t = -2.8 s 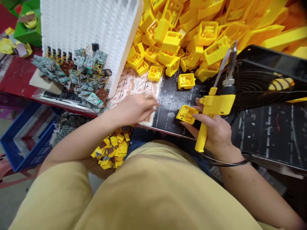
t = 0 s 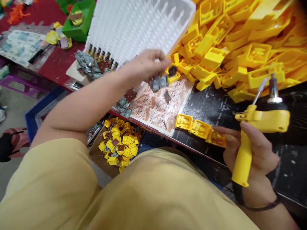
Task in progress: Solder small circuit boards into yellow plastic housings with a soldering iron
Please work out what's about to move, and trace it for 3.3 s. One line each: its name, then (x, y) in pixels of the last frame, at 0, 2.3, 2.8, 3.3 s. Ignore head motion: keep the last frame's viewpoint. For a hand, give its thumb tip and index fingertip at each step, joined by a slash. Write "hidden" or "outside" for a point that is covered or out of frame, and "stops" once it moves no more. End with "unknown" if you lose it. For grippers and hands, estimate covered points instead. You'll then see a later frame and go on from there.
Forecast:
yellow soldering iron: (259, 121) hidden (226, 150) (235, 151)
yellow plastic housing: (218, 137) (228, 138) stops
wired green circuit boards: (162, 81) (163, 105) stops
left hand: (168, 64)/(164, 67) (180, 123)/(176, 124) stops

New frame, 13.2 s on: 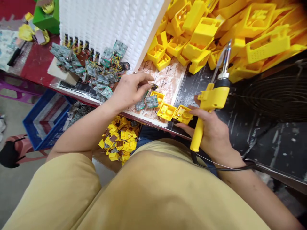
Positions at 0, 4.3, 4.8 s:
wired green circuit boards: (148, 100) (144, 95) (144, 96)
left hand: (148, 87)/(152, 84) (176, 109)/(175, 113) (177, 105)/(175, 107)

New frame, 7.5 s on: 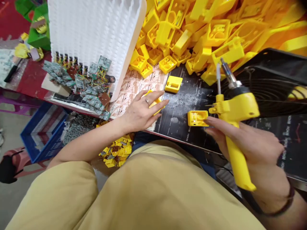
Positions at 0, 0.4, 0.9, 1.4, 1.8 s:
yellow soldering iron: (235, 110) (209, 109) (216, 114) (217, 111) (188, 110)
yellow plastic housing: (198, 118) (190, 126) (190, 127) (191, 126) hidden
yellow plastic housing: (154, 102) (168, 124) (172, 117) (171, 122) (171, 124)
left hand: (158, 114)/(166, 102) (168, 129)/(182, 116) (178, 121)/(171, 114) (169, 125)/(176, 116) (145, 115)/(143, 98)
right hand: (207, 128)/(205, 118) (185, 132)/(189, 121) (187, 134)/(192, 122) (187, 133)/(193, 118) (171, 134)/(175, 122)

